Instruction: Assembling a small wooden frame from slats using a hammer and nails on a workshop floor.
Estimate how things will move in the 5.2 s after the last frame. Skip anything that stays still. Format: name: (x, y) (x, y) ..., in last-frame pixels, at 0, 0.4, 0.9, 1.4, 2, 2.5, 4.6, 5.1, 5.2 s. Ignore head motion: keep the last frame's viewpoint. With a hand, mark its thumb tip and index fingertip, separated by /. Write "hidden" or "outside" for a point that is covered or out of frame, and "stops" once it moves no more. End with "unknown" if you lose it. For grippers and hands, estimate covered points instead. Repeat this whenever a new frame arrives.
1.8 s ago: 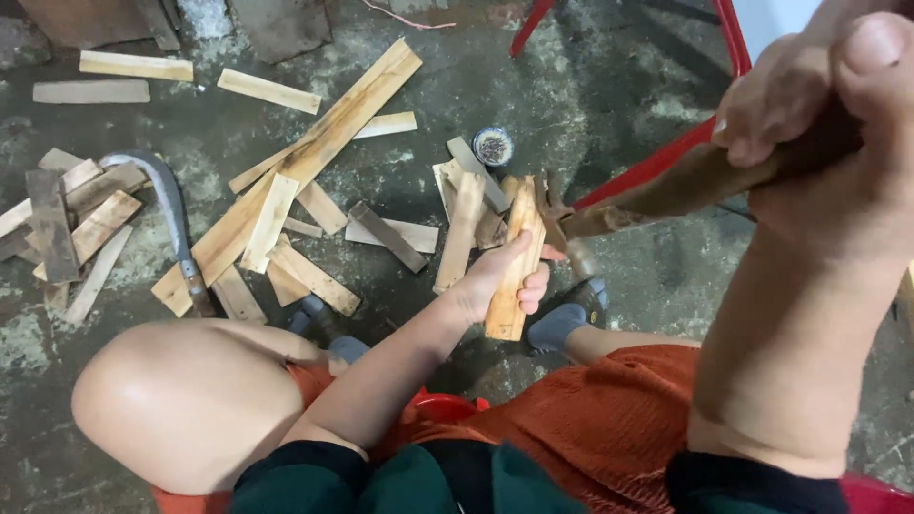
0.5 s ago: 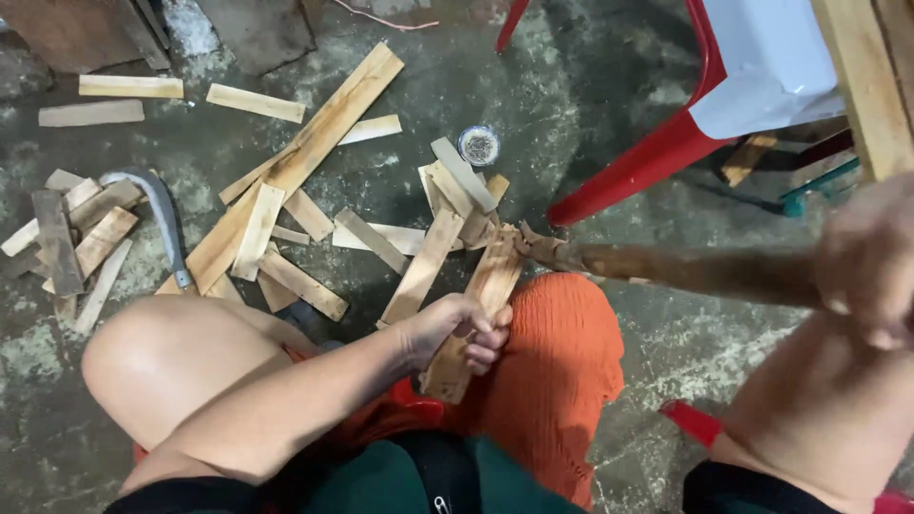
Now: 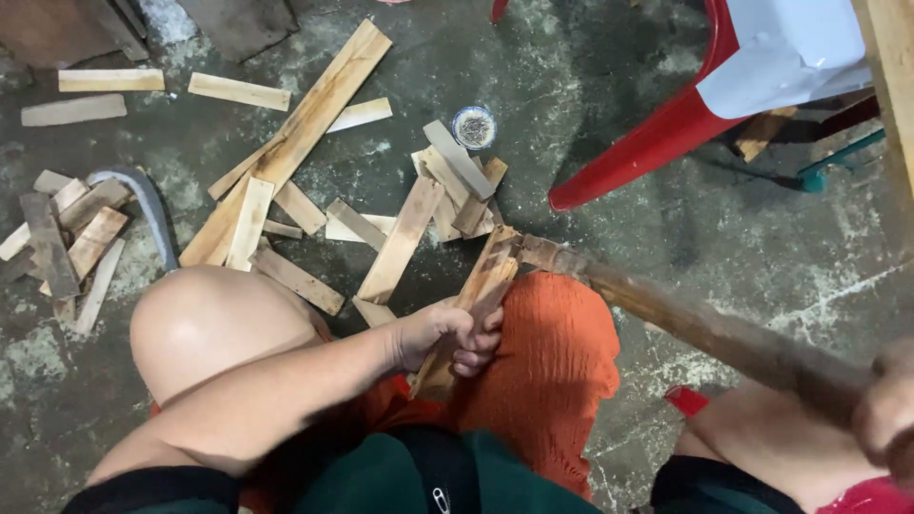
claw hammer with wooden handle: (693, 326) (690, 304) (515, 451) (459, 442) (588, 305) (588, 374) hidden (557, 400) (556, 398)
U-shaped wooden slat frame: (457, 317) (388, 308) (366, 299) (355, 296) (421, 315) (440, 367) (398, 348) (392, 353) (382, 346)
left hand: (462, 346)/(481, 327) (486, 315)/(483, 308) (477, 275)/(488, 273) (455, 251)/(460, 260) (471, 308)/(486, 303) (460, 384)/(463, 371) (435, 268)/(496, 302) (439, 289)/(480, 322) (430, 286)/(470, 309)
right hand: (887, 402)/(881, 395) outside outside/(530, 422) (369, 473)/(376, 361) (856, 277)/(801, 235) outside/(782, 466) unknown

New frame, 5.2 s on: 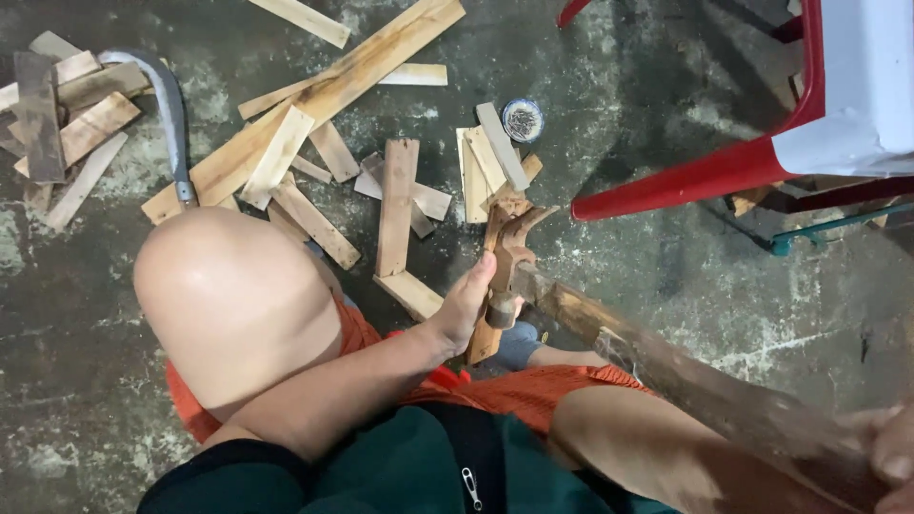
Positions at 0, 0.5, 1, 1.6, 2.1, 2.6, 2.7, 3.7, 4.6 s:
claw hammer with wooden handle: (671, 371) (734, 347) (728, 338) (716, 324) (709, 346) (722, 358) (724, 359) (507, 303) (764, 201)
U-shaped wooden slat frame: (428, 304) (431, 304) (491, 319) (475, 273) (469, 261) (479, 269) (479, 268) (427, 220) (477, 245)
left hand: (492, 255)/(523, 285) (530, 273)/(539, 302) (534, 316)/(521, 317) (499, 306)/(479, 275) (484, 298)/(471, 261) (482, 307)/(472, 267) (482, 307)/(468, 267) (503, 236)/(512, 259) (540, 246)/(535, 199)
right hand: (909, 435)/(894, 447) outside (821, 417)/(845, 392) (811, 381)/(824, 344) (844, 454)/(858, 407) (884, 472)/(891, 427) (888, 468)/(873, 437) (491, 300)/(510, 273) outside

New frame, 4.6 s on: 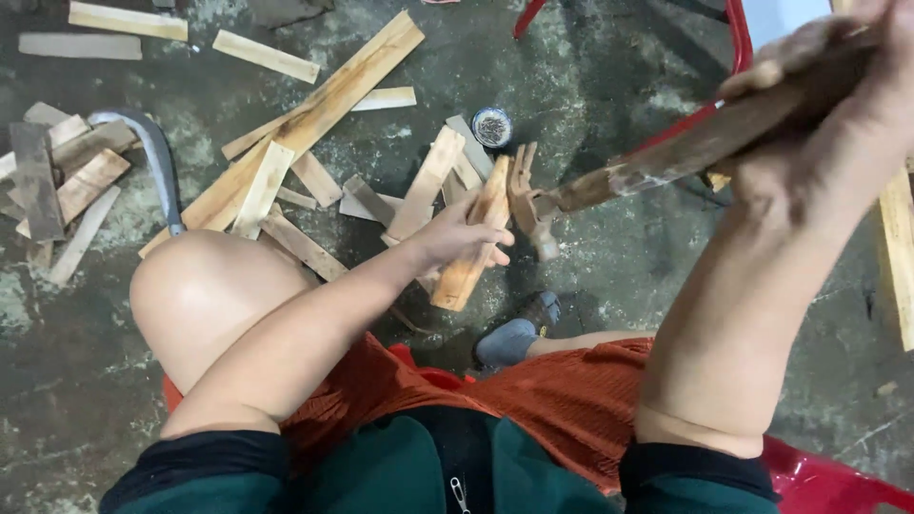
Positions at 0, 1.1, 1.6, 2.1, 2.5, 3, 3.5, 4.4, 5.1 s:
claw hammer with wooden handle: (678, 153) (668, 208) (639, 292) (616, 235) (630, 219) (615, 264) (611, 268) (530, 280) (530, 280)
U-shaped wooden slat frame: (450, 243) (462, 294) (433, 306) (429, 283) (406, 237) (406, 236) (423, 240) (391, 251) (389, 241)
left hand: (506, 234)/(500, 194) (483, 233)/(522, 263) (475, 252)/(497, 297) (449, 213)/(483, 220) (439, 200)/(446, 198) (449, 227)/(450, 202) (456, 240)/(464, 215) (465, 241)/(469, 232) (466, 239)/(466, 216)
right hand: (902, 11)/(844, 32) (904, 114)/(875, 149) (862, 359)/(810, 340) (735, 206)/(720, 238) (818, 215)/(786, 233) (810, 283)/(791, 295) (742, 285)/(732, 280) (482, 235)/(477, 243) (478, 237)/(475, 228)

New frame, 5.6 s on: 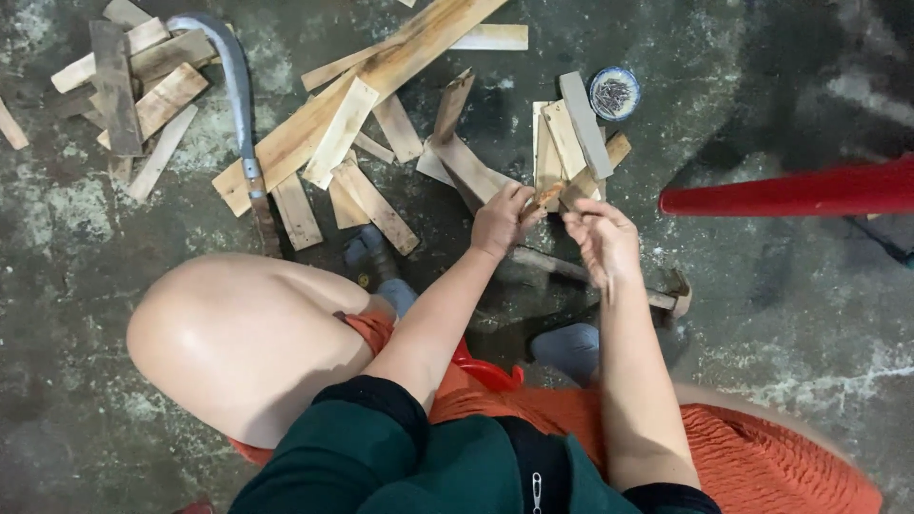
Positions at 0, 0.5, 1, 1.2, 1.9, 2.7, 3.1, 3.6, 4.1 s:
U-shaped wooden slat frame: (478, 178) (477, 199) (483, 211) (480, 210) (330, 148) (252, 142) (267, 148) (261, 122) (411, 191)
pale wooden slat with nail holes: (376, 207) (376, 207) (376, 207) (376, 207) (376, 207) (376, 207) (376, 207) (351, 191) (565, 117)
dark grey-brown wooden slat: (467, 198) (467, 198) (467, 198) (467, 198) (467, 198) (444, 166) (460, 162) (479, 168) (479, 168)
left hand: (544, 215)/(534, 193) (496, 237)/(488, 226) (440, 198)/(438, 169) (432, 193)/(435, 170) (237, 155)/(219, 138) (134, 156)/(111, 121) (148, 151)/(122, 125) (169, 135)/(147, 110) (375, 158)/(374, 153)
right hand: (579, 221)/(582, 204) (526, 224)/(545, 200) (525, 248)/(548, 200) (530, 237)/(546, 200) (621, 189)/(621, 177) (462, 209)/(482, 170) (462, 198)/(483, 175) (364, 222)/(390, 203) (566, 147)/(578, 138)

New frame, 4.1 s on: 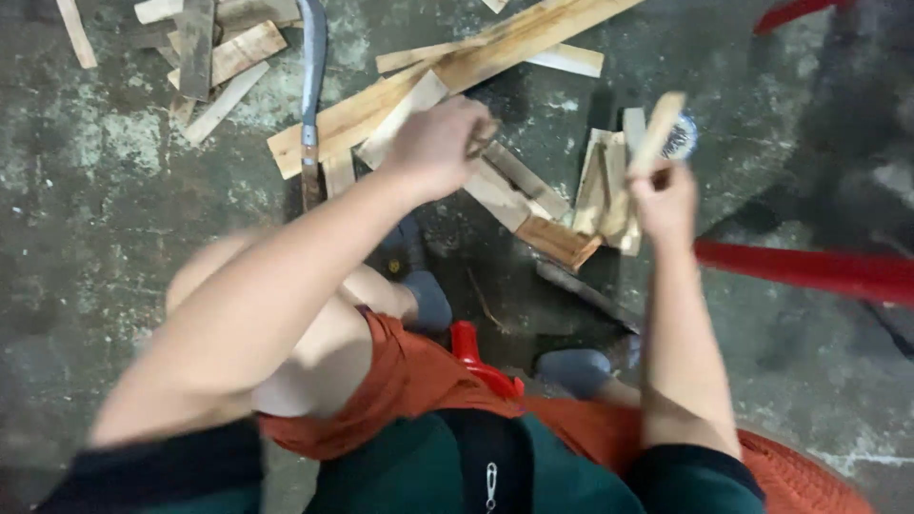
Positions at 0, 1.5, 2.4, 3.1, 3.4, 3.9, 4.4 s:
U-shaped wooden slat frame: (497, 196) (524, 240) stops
pale wooden slat with nail holes: (650, 154) (568, 253) (569, 246) (563, 247) stops
left hand: (469, 156)/(472, 153) (509, 216)/(528, 180) (492, 199)/(518, 176) (481, 194)/(511, 181) (481, 194)/(509, 180) stops
right hand: (630, 180)/(644, 174) (562, 229)/(583, 200) (589, 254)/(595, 249) (589, 257)/(588, 246) (562, 269)/(592, 243) stops

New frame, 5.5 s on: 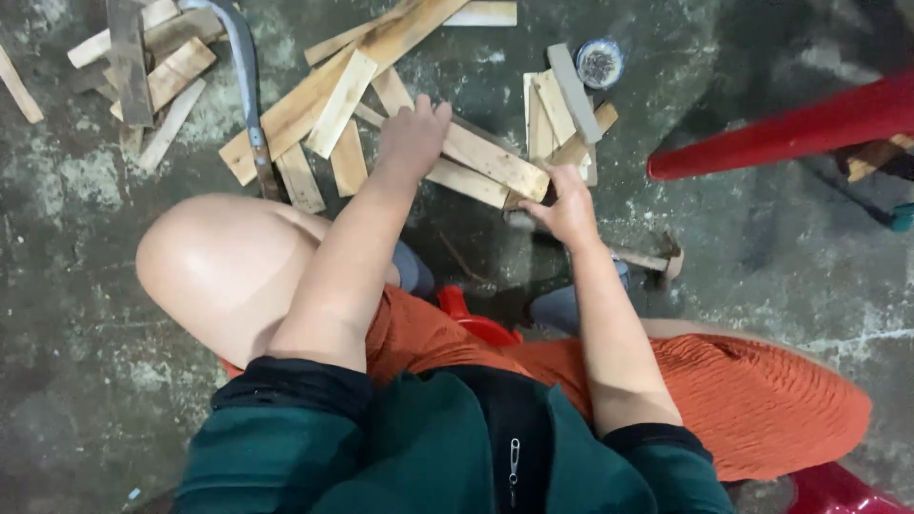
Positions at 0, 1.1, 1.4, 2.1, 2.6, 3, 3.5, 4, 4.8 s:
left hand: (441, 130)/(434, 130) (507, 193)/(505, 152) (509, 193)/(504, 154) (508, 191)/(502, 153) (508, 193)/(502, 152) (465, 107)/(456, 89) (424, 119)/(431, 113) (424, 119)/(431, 114) (427, 111)/(432, 111)
right hand: (518, 208)/(540, 168) (553, 183)/(563, 155) (562, 175)/(548, 162) (546, 185)/(550, 189) (532, 189)/(538, 190) (526, 184)/(535, 194) (525, 182)/(534, 196) (554, 169)/(553, 178) (546, 174)/(548, 179)

